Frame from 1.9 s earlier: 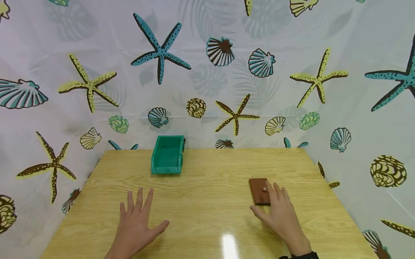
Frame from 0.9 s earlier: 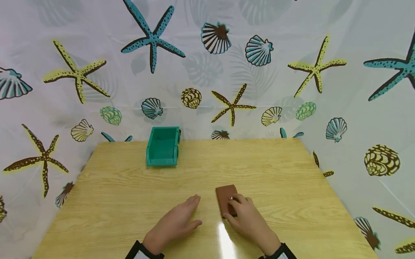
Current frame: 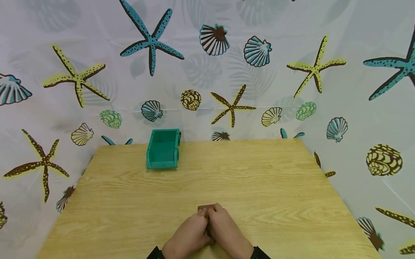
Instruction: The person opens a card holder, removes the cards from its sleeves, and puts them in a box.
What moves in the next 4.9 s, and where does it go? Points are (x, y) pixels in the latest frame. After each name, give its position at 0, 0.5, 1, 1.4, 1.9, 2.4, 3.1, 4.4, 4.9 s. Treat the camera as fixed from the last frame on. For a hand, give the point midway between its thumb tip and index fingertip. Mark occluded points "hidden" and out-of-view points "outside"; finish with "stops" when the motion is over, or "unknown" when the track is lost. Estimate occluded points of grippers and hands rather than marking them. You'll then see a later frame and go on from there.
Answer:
brown leather card holder: (208, 219) (207, 219) (208, 223) (207, 222) (209, 222) (210, 225) (203, 227) stops
left hand: (215, 224) (213, 225) (208, 229) (213, 226) (226, 223) (213, 212) (194, 222) (199, 216) (194, 211)
right hand: (206, 210) (202, 210) (219, 213) (230, 218) (223, 219) (222, 219) (223, 216) (209, 215) (200, 221)

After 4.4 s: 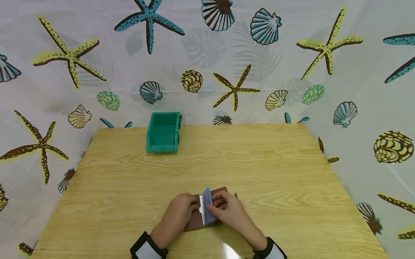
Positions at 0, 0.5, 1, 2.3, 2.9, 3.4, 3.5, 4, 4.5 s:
red VIP card: hidden (198, 211) (202, 212) (205, 214) (223, 206) (212, 165) (201, 157) (163, 138) (163, 140)
left hand: (200, 200) (195, 196) (201, 208) (203, 219) (200, 220) (199, 220) stops
right hand: (210, 200) (201, 205) (210, 206) (212, 209) (230, 202) (219, 162) (208, 154) (170, 137) (167, 137)

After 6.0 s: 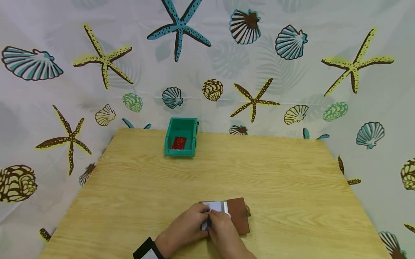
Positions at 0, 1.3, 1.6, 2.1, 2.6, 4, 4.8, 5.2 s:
white card with black stripe: hidden (213, 218) (213, 219) (214, 218) (215, 218) (232, 164) (185, 138) (178, 142)
left hand: (211, 220) (206, 225) (208, 222) (208, 224) (210, 224) stops
right hand: (210, 216) (227, 215) (226, 213) (220, 216) (222, 216) (239, 164) (192, 138) (185, 143)

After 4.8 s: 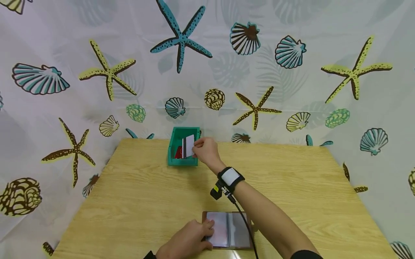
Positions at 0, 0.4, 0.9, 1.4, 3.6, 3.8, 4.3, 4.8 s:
left hand: (216, 239) (216, 237) (215, 238) (220, 231) (220, 233) (219, 235) stops
right hand: (195, 146) (187, 151) (189, 154) unknown

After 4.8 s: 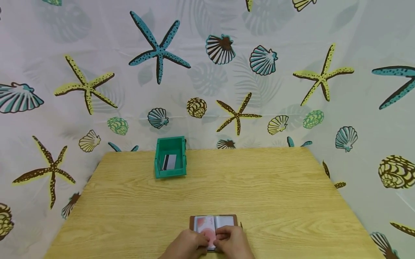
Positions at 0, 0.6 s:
white card with red circles: (207, 232) (224, 230)
right hand: (215, 232) (233, 227)

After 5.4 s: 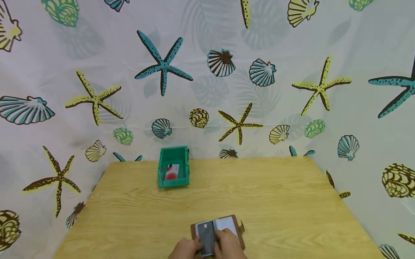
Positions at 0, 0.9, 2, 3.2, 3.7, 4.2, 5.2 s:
black chip card: hidden (209, 238) (228, 232) (176, 170) (173, 169) (171, 172) (171, 172)

